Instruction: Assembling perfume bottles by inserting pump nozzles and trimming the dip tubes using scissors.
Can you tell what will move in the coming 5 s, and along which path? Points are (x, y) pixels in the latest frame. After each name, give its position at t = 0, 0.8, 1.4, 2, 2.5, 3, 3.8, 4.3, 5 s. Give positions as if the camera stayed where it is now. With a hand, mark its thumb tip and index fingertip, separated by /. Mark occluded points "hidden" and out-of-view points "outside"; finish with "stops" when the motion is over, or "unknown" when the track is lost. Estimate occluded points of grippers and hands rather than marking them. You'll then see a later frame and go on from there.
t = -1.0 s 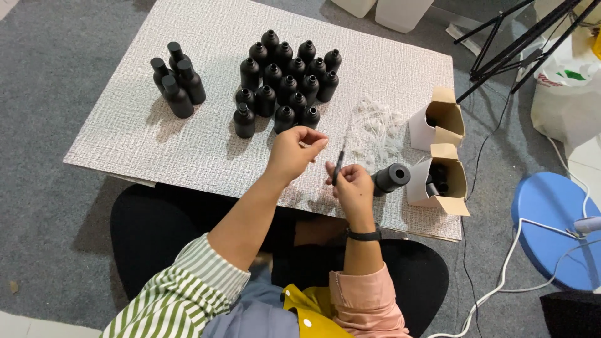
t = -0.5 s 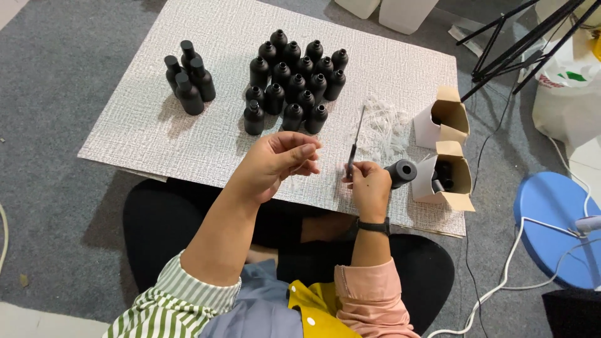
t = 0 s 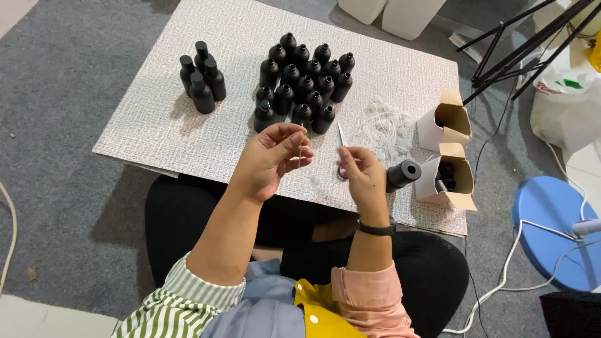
scissors with maroon handles: (345, 146) (359, 136) stops
clear pump nozzle with dip tube: (300, 143) (365, 139) hidden hidden hidden (412, 135) (376, 136) (363, 138) (356, 140)
black perfume bottle: (323, 119) (323, 119) (323, 117) (321, 136) (302, 131) (295, 127) (295, 133) (296, 138) (296, 141)
left hand: (300, 134)/(303, 131) (271, 123)/(275, 116) (274, 121)/(278, 111) (311, 135)/(318, 135) (287, 127)/(294, 133) (278, 123)/(287, 132) (277, 122)/(291, 137) (281, 128)/(289, 141) (285, 132)/(290, 139)
right hand: (340, 148)/(339, 150) (373, 140)/(369, 131) (320, 116)/(331, 100) (330, 135)/(334, 123) (393, 128)/(396, 118) (407, 136)/(419, 132) (374, 139)/(379, 132) (364, 139)/(363, 133) (360, 139)/(358, 134)

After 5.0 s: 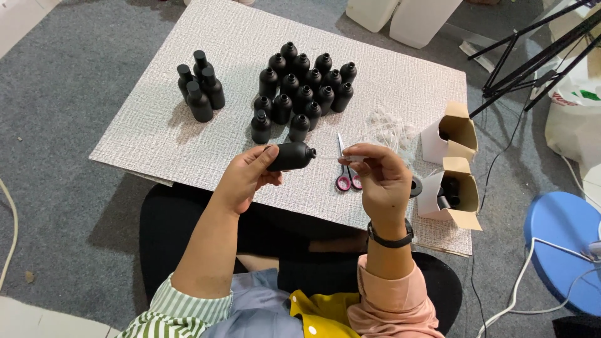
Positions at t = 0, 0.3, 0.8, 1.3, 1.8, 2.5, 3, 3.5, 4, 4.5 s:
clear pump nozzle with dip tube: (349, 159) (348, 158) (332, 163) (332, 163) (328, 163) (325, 167) (321, 171) (321, 170) (323, 168) (327, 161)
black perfume bottle: (289, 157) (289, 156) (293, 161) (294, 164) (291, 165) (288, 167) (290, 169) (291, 170) (294, 171) (299, 171)
left hand: (277, 148)/(283, 154) (279, 149)/(282, 151) (285, 158)/(287, 153) (281, 152)/(287, 161) (276, 147)/(284, 165) (275, 146)/(279, 163) (279, 148)/(282, 168) (281, 148)/(282, 169) (284, 149)/(287, 171) (291, 151)/(298, 175)
right hand: (354, 158)/(352, 152) (351, 158)/(349, 152) (333, 163)/(333, 156) (331, 164)/(332, 156) (328, 164)/(331, 157) (325, 167)/(326, 160) (318, 170)/(320, 162) (321, 171)/(320, 166) (323, 166)/(320, 165) (322, 163)/(323, 155)

